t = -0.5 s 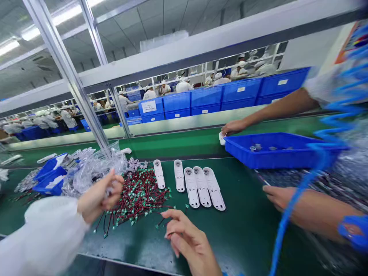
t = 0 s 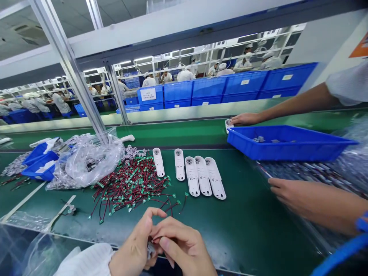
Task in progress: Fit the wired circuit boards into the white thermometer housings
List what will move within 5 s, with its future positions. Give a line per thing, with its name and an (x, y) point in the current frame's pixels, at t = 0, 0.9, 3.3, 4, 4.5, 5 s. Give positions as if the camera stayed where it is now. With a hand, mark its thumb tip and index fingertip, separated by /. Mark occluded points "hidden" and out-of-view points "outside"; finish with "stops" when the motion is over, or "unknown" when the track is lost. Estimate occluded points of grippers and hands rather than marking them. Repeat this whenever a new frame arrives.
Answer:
grey sensor holder with wires: (151, 250) (174, 238) (177, 246) (172, 232) (179, 227) (184, 210)
green circuit board with red and black wires: hidden (177, 234) (179, 238) (175, 234) (182, 228) (182, 213)
left hand: (151, 211)/(166, 220) (177, 252)/(179, 228) (171, 230)/(176, 236) (168, 216)/(173, 225) (179, 228)/(187, 223) (176, 206)/(182, 210)
right hand: (158, 236)/(149, 241) (192, 227)/(186, 239) (174, 217)/(164, 227) (174, 242)/(172, 230) (184, 240)/(178, 235) (214, 169)/(216, 167)

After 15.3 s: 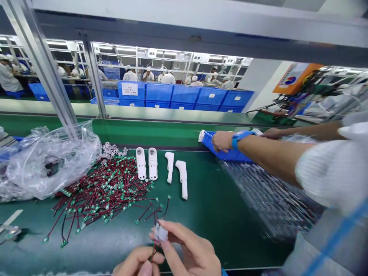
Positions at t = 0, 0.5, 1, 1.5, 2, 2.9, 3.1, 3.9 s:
grey sensor holder with wired circuit board: (162, 232) (169, 227) (174, 219) (172, 223) (173, 222) (149, 252) (139, 254) (150, 249)
right hand: (160, 236)/(158, 222) (171, 237)/(171, 217) (180, 218)/(174, 213) (173, 225)/(172, 215) (178, 224)/(172, 217) (144, 263)/(149, 250) (137, 261)/(137, 251) (153, 241)/(150, 249)

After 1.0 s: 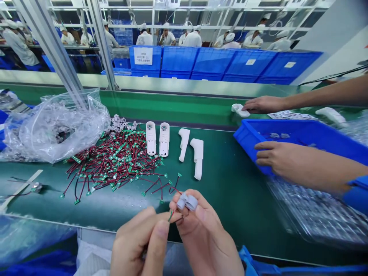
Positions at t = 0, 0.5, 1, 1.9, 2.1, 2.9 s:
grey sensor holder with wired circuit board: (187, 202) (184, 207) (186, 207) (152, 233) (141, 232) (154, 229)
right hand: (196, 203)/(187, 196) (185, 210)/(184, 198) (192, 210)/(183, 199) (146, 240)/(152, 233) (139, 237)/(138, 227) (158, 221)/(153, 230)

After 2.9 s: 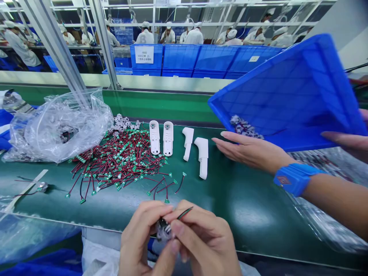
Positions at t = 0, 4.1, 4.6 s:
white thermometer housing: (203, 156) (176, 194) (166, 198)
right hand: (168, 223)/(164, 231) (169, 216)/(175, 190) (161, 219)/(167, 185)

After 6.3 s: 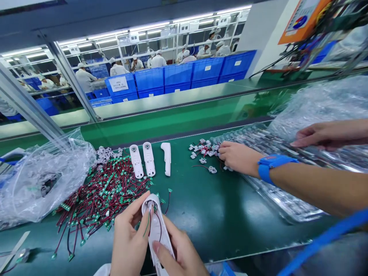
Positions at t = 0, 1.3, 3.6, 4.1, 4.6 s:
white thermometer housing: (159, 235) (180, 225) (167, 114) stops
left hand: (154, 206)/(152, 195) (162, 204)/(157, 193) (158, 117)/(156, 118) (67, 151)/(67, 153) unknown
right hand: (158, 243)/(150, 207) (172, 196)/(156, 190) (196, 171)/(192, 179) unknown

